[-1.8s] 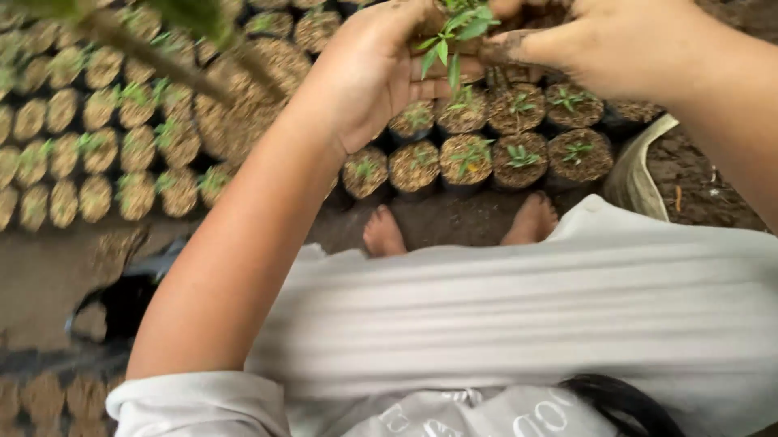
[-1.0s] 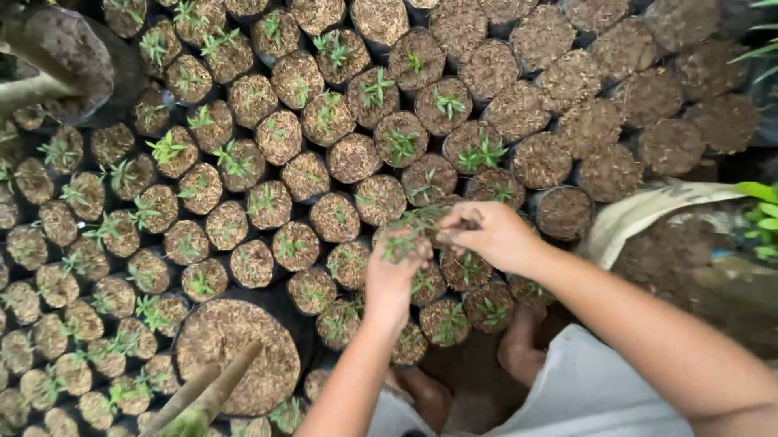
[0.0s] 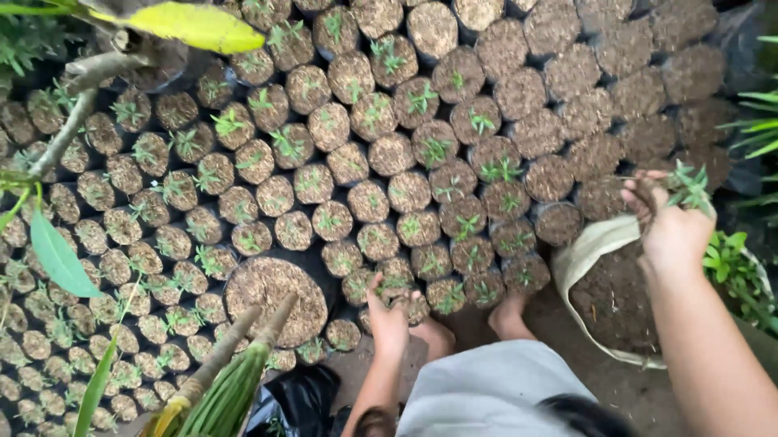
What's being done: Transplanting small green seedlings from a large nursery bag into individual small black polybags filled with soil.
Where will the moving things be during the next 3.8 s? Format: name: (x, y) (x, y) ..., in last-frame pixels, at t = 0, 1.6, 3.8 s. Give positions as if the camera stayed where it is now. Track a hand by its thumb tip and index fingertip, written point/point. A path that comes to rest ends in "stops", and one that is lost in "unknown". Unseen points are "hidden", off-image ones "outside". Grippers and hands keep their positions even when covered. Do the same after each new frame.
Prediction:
small green seedling: (688, 186) hidden (425, 1)
left hand: (405, 295)/(379, 272) (400, 41)/(387, 32) (411, 52)/(394, 50)

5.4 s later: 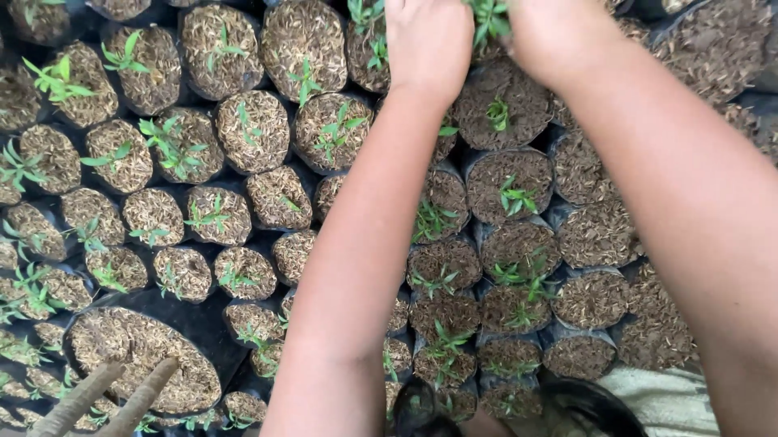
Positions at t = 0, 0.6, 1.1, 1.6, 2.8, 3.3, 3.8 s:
small green seedling: hidden hidden (560, 314) outside outside outside outside
left hand: (468, 29)/(468, 23) (466, 36)/(458, 36) (451, 371)/(521, 225) outside/(550, 399) outside (655, 12)/outside (639, 8)/outside
right hand: (518, 30)/(521, 17) (521, 44)/(501, 4) (586, 351)/(578, 301) outside outside unknown

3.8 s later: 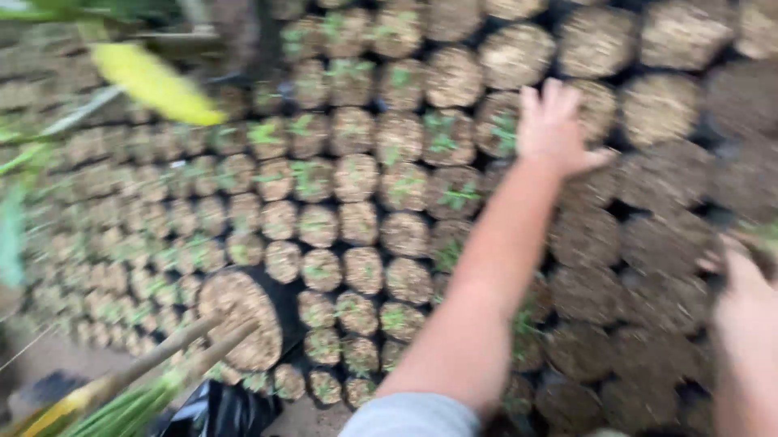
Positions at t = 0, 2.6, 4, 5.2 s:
small green seedling: (766, 235) hidden (561, 137) hidden
left hand: (614, 155)/(581, 114) (542, 155)/(546, 137) (541, 142)/(543, 142) (397, 415)/(404, 389)
right hand: (729, 245)/(748, 243) (593, 203)/(595, 200) (578, 153)/(578, 152) outside

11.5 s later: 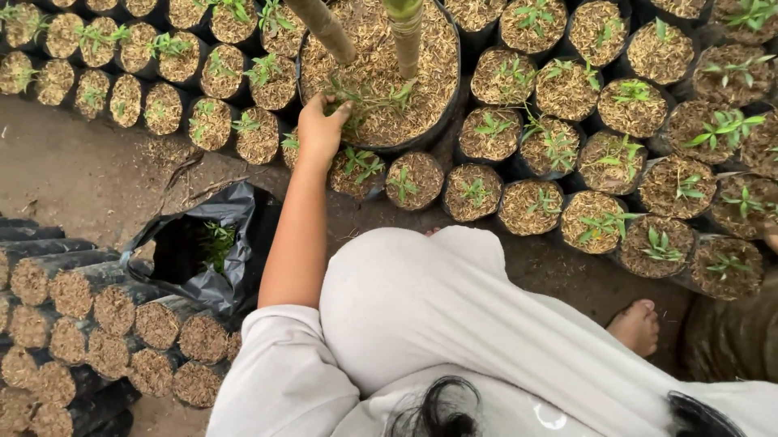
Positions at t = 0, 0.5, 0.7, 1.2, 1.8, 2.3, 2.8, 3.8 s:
small green seedling with narrow leaves: (349, 96) (353, 101) (347, 99) (405, 110) outside outside outside outside
left hand: (352, 103)/(337, 101) (344, 101)/(342, 97) (334, 98)/(342, 87) (392, 113)/(405, 105) outside outside outside outside

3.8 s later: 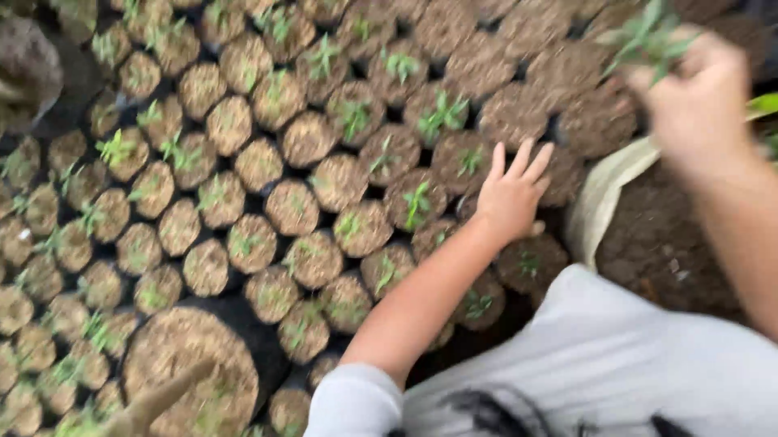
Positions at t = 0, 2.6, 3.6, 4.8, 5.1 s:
small green seedling with narrow leaves: (648, 42) (591, 131) (560, 182) (572, 197) (591, 166)
left hand: (535, 225)/(543, 172) (518, 185)/(517, 179) (529, 204)/(525, 179) (528, 229)/(514, 199) (539, 234)/(529, 201)
right hand: (630, 75)/(637, 58) (585, 152)/(581, 139) (578, 188)/(568, 170) (590, 197)/(576, 179) (604, 168)/(599, 148)

